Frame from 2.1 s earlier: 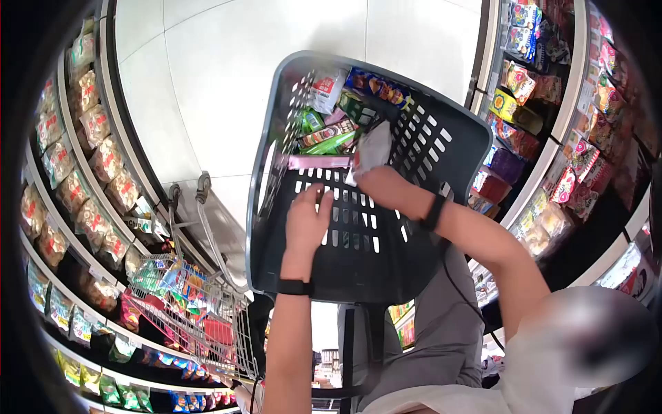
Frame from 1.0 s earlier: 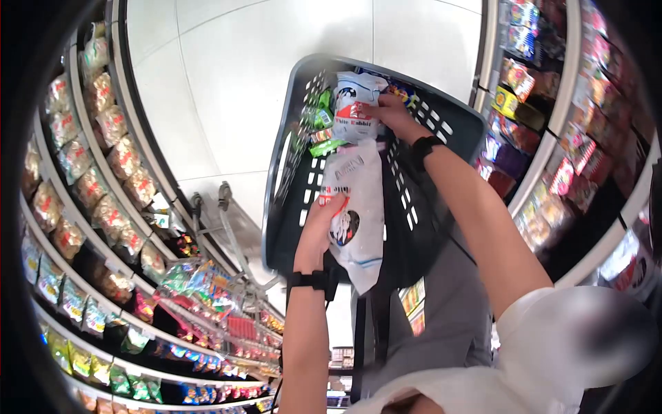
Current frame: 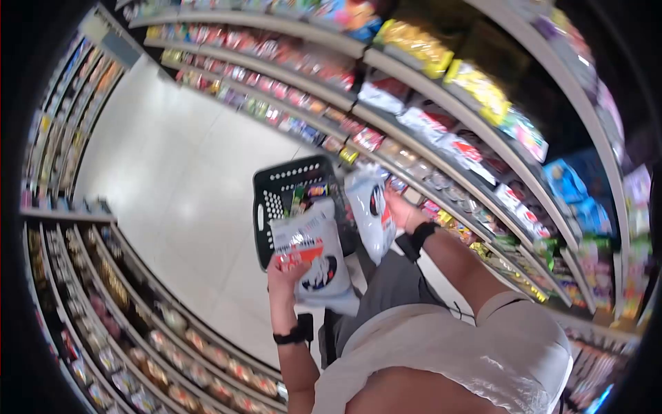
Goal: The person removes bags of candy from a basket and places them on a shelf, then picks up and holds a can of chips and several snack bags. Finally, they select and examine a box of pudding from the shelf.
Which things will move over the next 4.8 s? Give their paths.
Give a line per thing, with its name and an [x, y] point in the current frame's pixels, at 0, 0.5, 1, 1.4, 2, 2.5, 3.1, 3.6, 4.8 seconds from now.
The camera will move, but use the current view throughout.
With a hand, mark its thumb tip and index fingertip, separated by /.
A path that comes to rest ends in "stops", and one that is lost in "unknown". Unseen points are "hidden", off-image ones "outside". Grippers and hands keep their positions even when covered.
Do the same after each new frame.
large White Rabbit candy bag: [313, 259] [406, 333] [453, 336] [472, 270] [440, 189] [421, 181] [388, 100] [392, 101] [386, 95]
small White Rabbit candy bag: [370, 212] [448, 310] [487, 324] [490, 302] [446, 256] [425, 254] [449, 298] [445, 307] [438, 239]
left hand: [307, 262]/[297, 250] [406, 336]/[407, 314] [453, 323]/[440, 312] [449, 228]/[487, 236] [413, 131]/[444, 150] [417, 178]/[422, 180] [391, 69]/[390, 68] [392, 92]/[379, 76] [446, 219]/[445, 223]
right hand: [374, 187]/[357, 196] [444, 294]/[430, 294] [483, 317]/[475, 317] [488, 285]/[481, 277] [468, 257]/[454, 236] [444, 253]/[436, 234] [466, 302]/[458, 288] [463, 314]/[457, 300] [462, 245]/[450, 237]

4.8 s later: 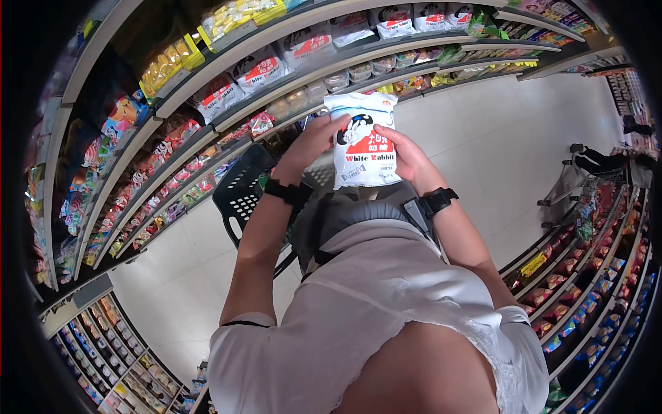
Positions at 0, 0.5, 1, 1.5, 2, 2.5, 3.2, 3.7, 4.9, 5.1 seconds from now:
small White Rabbit candy bag: [364, 140] [379, 139] [368, 74] [360, 30] stops
dark plastic shopping basket: [248, 191] [248, 191] [248, 191] [248, 191] [248, 191] [253, 221] [279, 253] [317, 250] [332, 221] [327, 221]
left hand: [344, 122]/[352, 122] [374, 119]/[374, 113] [344, 9]/[335, 7] [359, 38]/[340, 33] [280, 199]/[278, 200] [265, 260]/[266, 269] [318, 271]/[320, 278] [402, 244]/[383, 239] [305, 267]/[304, 262] [319, 232]/[319, 230]
right hand: [378, 127]/[364, 131] [402, 139]/[397, 131] [458, 188]/[450, 184] [446, 197]/[440, 195] [431, 209]/[430, 207] [419, 187]/[419, 185] [447, 230]/[445, 227] [458, 248]/[455, 246] [400, 219]/[412, 211] [359, 231]/[358, 209]

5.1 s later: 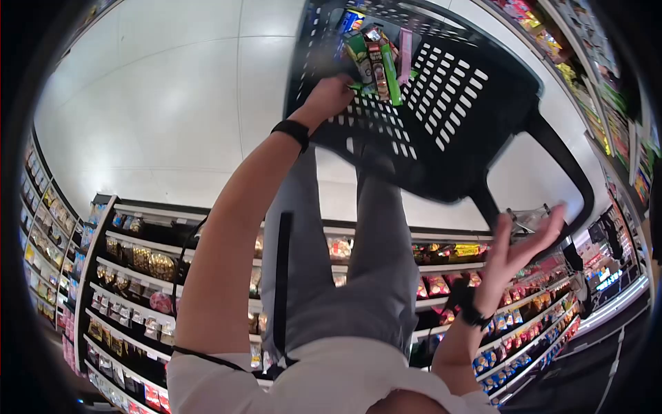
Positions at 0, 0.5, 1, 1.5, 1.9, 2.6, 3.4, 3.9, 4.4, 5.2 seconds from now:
dark plastic shopping basket: [409, 98] [413, 91] [416, 79] stops
green and white chip box: [359, 57] [365, 52] [423, 88] [439, 126] [435, 140] outside outside outside [501, 384] [503, 346]
brown and white chip box: hidden [390, 40] [390, 40] [381, 50] [375, 58] outside hidden hidden [506, 404] [532, 373]
left hand: [354, 93]/[350, 86] [363, 56]/[349, 35] [400, 95]/[416, 65] [385, 41]/[390, 37] [358, 77]/[349, 67] outside/[521, 407] unknown
right hand: [505, 213]/[558, 207] [420, 164]/[420, 150] [417, 127]/[435, 92] [446, 146]/[427, 126] [428, 161]/[425, 138] outside/[540, 384] outside outside [504, 380]/[514, 367] [503, 342]/[510, 331]

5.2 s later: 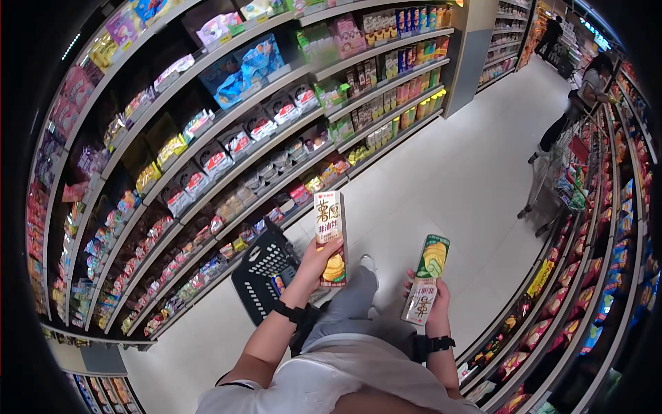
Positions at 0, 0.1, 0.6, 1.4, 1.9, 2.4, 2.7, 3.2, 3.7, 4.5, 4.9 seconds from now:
green and white chip box: [426, 279] [428, 273] [454, 171] [446, 93] [458, 84] [462, 83] [463, 83] [461, 76] [459, 42] [445, 59] [448, 70]
brown and white chip box: [330, 239] [340, 226] [369, 111] [384, 62] [379, 30] [372, 22] [369, 24] [372, 25] stops
left hand: [340, 240]/[338, 238] [349, 226]/[348, 226] [380, 109]/[376, 109] [380, 54]/[387, 60] [385, 31]/[375, 28] [377, 24]/[368, 19] [371, 25]/[363, 23] [372, 20]/[362, 20] [459, 44]/[457, 47] [447, 41]/[440, 37] [450, 53]/[441, 48]
right hand: [440, 278]/[418, 267] [444, 271]/[423, 262] [460, 157]/[444, 159] [451, 82]/[441, 84] [464, 74]/[454, 76] [466, 74]/[458, 75] [468, 74]/[460, 75] [467, 67]/[456, 67] [469, 33]/[453, 32] [458, 66]/[450, 69] [460, 77]/[453, 79]

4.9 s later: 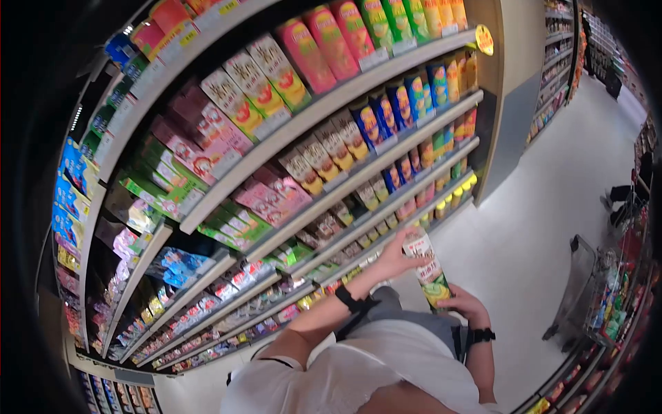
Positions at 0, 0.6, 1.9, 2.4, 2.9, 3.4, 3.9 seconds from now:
green and white chip box: [428, 270] [378, 260] [347, 215] [346, 213] [343, 213] hidden hidden
left hand: [427, 261]/[418, 233] [376, 268]/[373, 244] [345, 207]/[338, 203] [344, 208]/[340, 207] [360, 334]/[361, 328] [315, 382]/[313, 378] outside
right hand: [437, 303]/[433, 288] [458, 346]/[460, 347] [452, 354]/[450, 354] [456, 340]/[455, 341] [447, 349]/[447, 352] [419, 310]/[423, 309] [285, 396]/[284, 391]

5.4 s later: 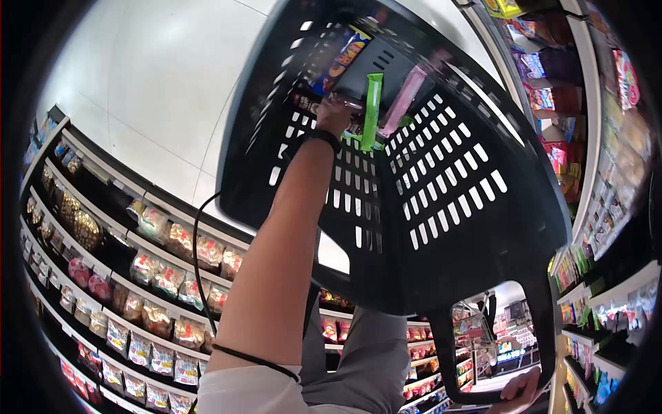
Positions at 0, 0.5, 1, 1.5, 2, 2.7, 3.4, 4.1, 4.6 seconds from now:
dark plastic shopping basket: [393, 160] [368, 162] [358, 163] [370, 167] [358, 162] stops
bunch of pink, green and brown snack packs: [370, 109] [362, 104] [352, 95] [365, 116] [357, 118] [346, 149] [456, 300] hidden outside
left hand: [338, 111]/[339, 105] [349, 88]/[336, 76] [356, 95]/[355, 71] [360, 121]/[360, 95] [354, 121]/[350, 101] [371, 131]/[362, 126] [418, 339]/[398, 276] unknown
right hand: [538, 373]/[524, 388] [551, 351]/[537, 361] [548, 350]/[534, 356] [561, 353]/[581, 351] [513, 366]/[547, 356] [374, 133]/[365, 134] [439, 313]/[410, 261] unknown

